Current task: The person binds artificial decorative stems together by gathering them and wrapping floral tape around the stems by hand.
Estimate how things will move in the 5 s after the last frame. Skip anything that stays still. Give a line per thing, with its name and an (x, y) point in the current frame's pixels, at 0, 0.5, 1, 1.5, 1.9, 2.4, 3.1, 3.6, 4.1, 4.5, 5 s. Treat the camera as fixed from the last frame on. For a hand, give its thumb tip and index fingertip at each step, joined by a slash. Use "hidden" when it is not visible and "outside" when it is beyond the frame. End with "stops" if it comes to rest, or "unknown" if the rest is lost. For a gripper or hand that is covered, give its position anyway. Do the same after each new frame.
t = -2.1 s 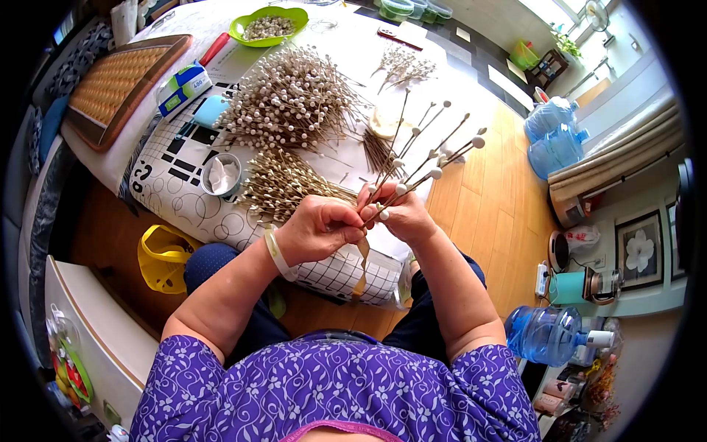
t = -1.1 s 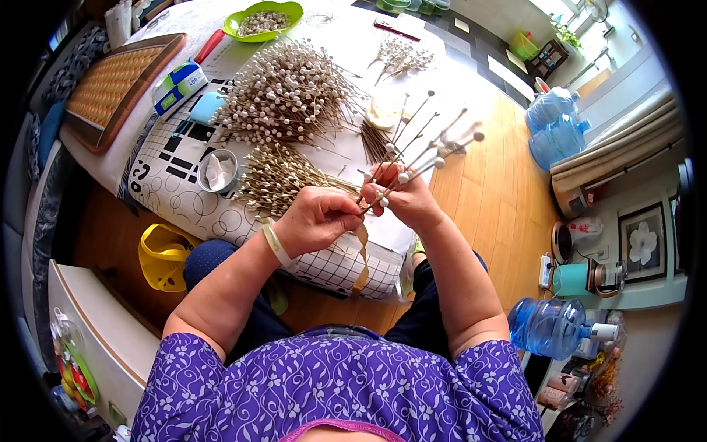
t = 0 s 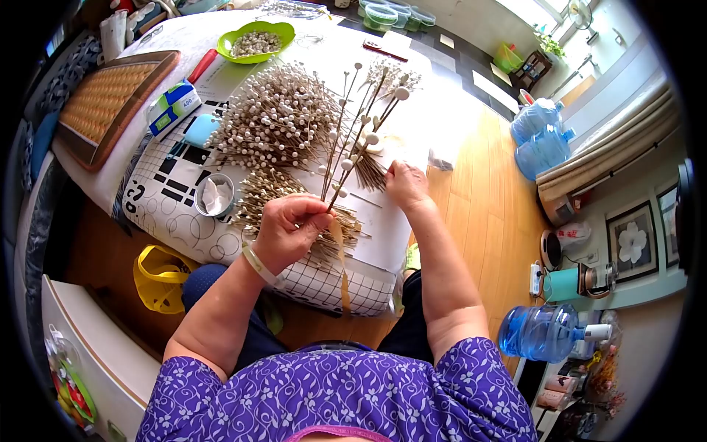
tan floral tape strip: (342, 265) (340, 263) (338, 262) (333, 254) (333, 256) (339, 261) (337, 259) (338, 258) (339, 258) (342, 257) (347, 258)
right hand: (388, 174)/(392, 174) (401, 161)/(399, 159) (418, 129)/(417, 133) (385, 122)/(384, 122) (385, 117)/(380, 115) (421, 145)/(426, 148) (366, 195)/(370, 195) (366, 193)/(368, 193) (366, 196)/(369, 196) (365, 196)/(369, 197) (421, 144)/(424, 146)

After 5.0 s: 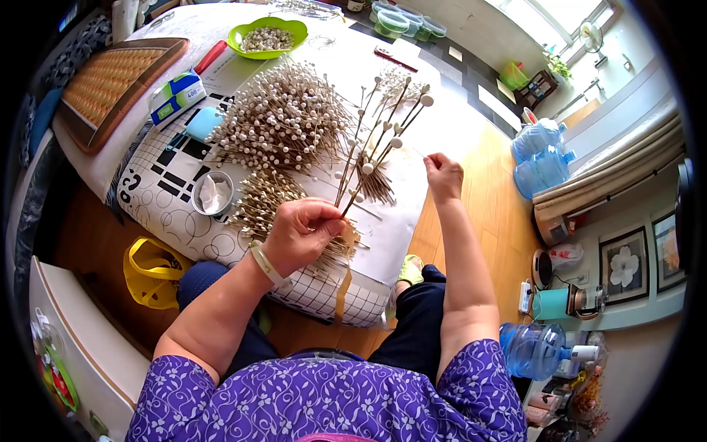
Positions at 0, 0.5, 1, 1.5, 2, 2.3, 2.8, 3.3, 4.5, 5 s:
bunch of brown stems with white beads: (370, 149) (392, 169) (405, 192) (401, 188) (406, 193) (402, 189) (397, 196) (389, 195) (396, 191) (396, 194)
tan floral tape strip: (348, 271) (347, 280) (356, 294) (362, 292) (358, 291) (356, 291) (356, 284) (354, 286) stops
left hand: (339, 225)/(341, 223) (346, 243)/(346, 239) (356, 267)/(359, 266) (360, 264)/(361, 265) (355, 265)/(356, 263) (354, 262)/(355, 262) (352, 239)/(356, 241) (348, 238)/(352, 240) stops
right hand: (427, 158)/(429, 160) (390, 174)/(385, 169) (385, 220)/(381, 211) (388, 227)/(387, 219) (381, 228)/(378, 222) (381, 232)/(380, 222) (398, 225)/(398, 216) (370, 231)/(372, 219) (360, 225)/(357, 218) (366, 214)/(363, 209)

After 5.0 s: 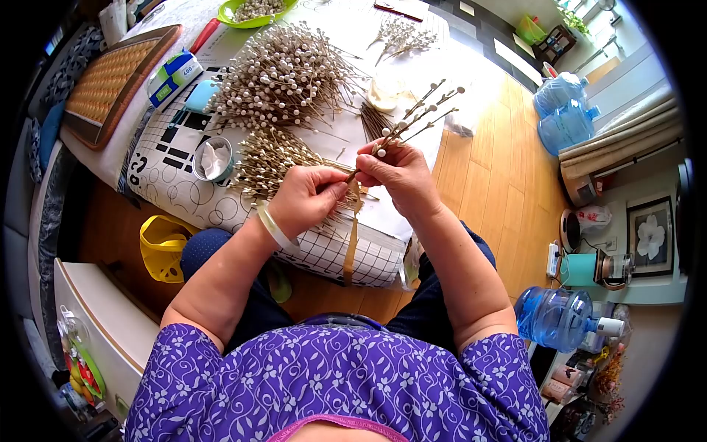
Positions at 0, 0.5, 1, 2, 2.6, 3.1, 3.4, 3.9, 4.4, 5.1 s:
bunch of brown stems with white beads: (395, 135) (396, 131) (382, 117) (361, 91) (384, 113) (385, 113) (392, 117) (391, 110) (385, 115) (395, 116)
left hand: (345, 186)/(351, 183) (328, 182)/(338, 172) (326, 173)/(335, 163) (318, 155)/(328, 146) (330, 170)/(341, 155) (333, 172)/(337, 160) (336, 175)/(341, 164) (345, 170)/(349, 175) (338, 170)/(342, 176) (344, 171)/(348, 183)
right hand: (362, 158)/(360, 153) (359, 155)/(355, 146) (342, 176)/(337, 169) (374, 174)/(379, 178) (349, 171)/(344, 172) (348, 167)/(343, 168) (351, 165)/(347, 169) (354, 163)/(353, 171) (350, 163)/(347, 169) (356, 165)/(350, 168)

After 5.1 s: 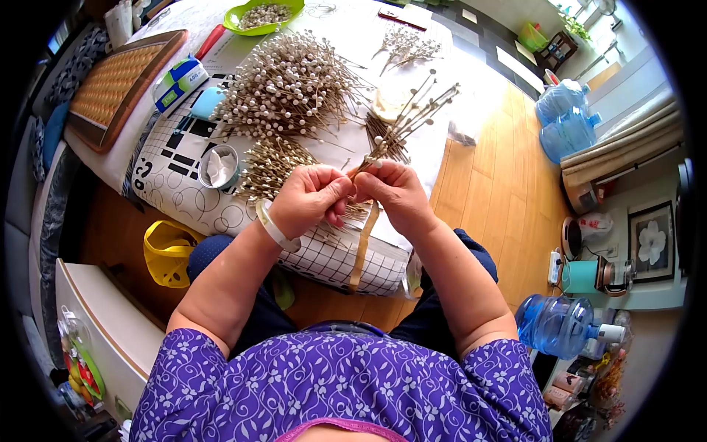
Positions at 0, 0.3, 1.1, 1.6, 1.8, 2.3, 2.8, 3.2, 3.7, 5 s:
bunch of brown stems with white beads: (400, 128) (390, 126) (395, 119) (392, 123) (387, 121) (382, 124) (380, 112) (378, 110) (356, 110) (347, 103)
left hand: (350, 183)/(354, 194) (346, 177)/(350, 190) (352, 183)/(351, 188) (349, 182)/(354, 192) (349, 181)/(354, 190) (355, 186)/(354, 192) (351, 184)/(358, 189) (356, 187)/(360, 191) (348, 173)/(354, 169) (350, 180)/(348, 179)
right hand: (362, 177)/(356, 179) (366, 175)/(357, 179) (360, 172)/(356, 174) (359, 173)/(355, 176) (361, 173)/(355, 179) (359, 177)/(356, 179) (360, 172)/(355, 176) (358, 179)/(360, 182) (352, 188)/(351, 187) (347, 191)/(358, 190)

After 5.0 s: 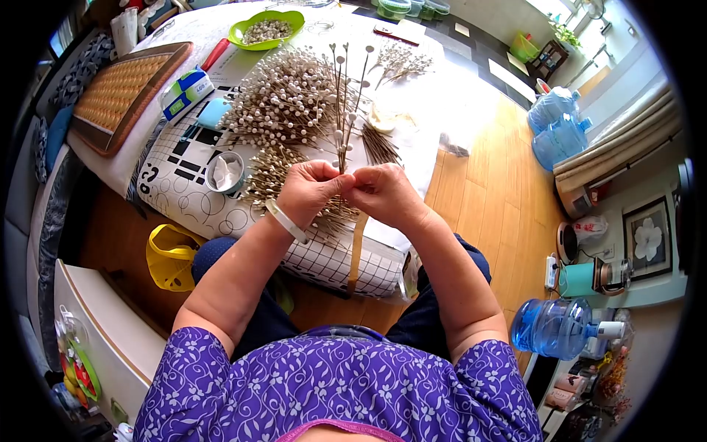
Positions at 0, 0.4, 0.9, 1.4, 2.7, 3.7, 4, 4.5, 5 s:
bunch of brown stems with white beads: (346, 113) (343, 114) (354, 132) (347, 127) (350, 118) stops
left hand: (348, 181)/(347, 181) (347, 175)/(352, 177) (343, 193)/(342, 200) (348, 190)/(340, 192) (349, 180)/(350, 183) (349, 179)/(352, 179) (349, 181)/(349, 183) (349, 181)/(346, 184) (344, 177)/(347, 178)
right hand: (346, 192)/(356, 191) (349, 191)/(353, 192) (368, 215)/(356, 191) (341, 201)/(347, 203) (342, 199)/(342, 200) (344, 196)/(342, 195) (343, 196)/(343, 200) (347, 199)/(347, 202) (351, 201)/(350, 206)

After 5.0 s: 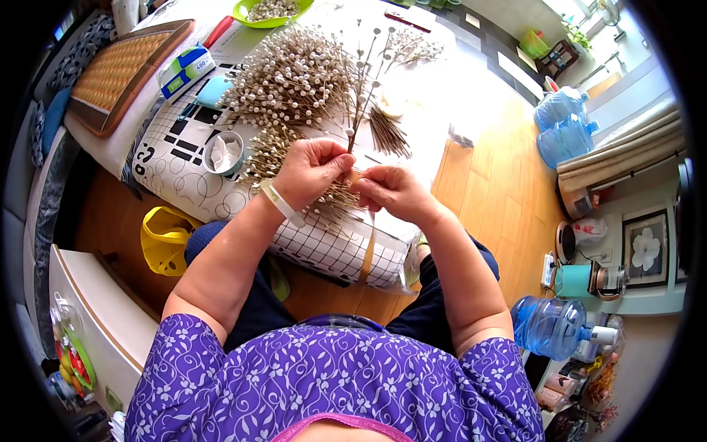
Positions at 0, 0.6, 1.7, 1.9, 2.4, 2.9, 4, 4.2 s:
bunch of brown stems with white beads: (361, 95) (369, 96) (363, 102) (362, 98) (360, 91) (360, 91) (355, 95) (341, 102)

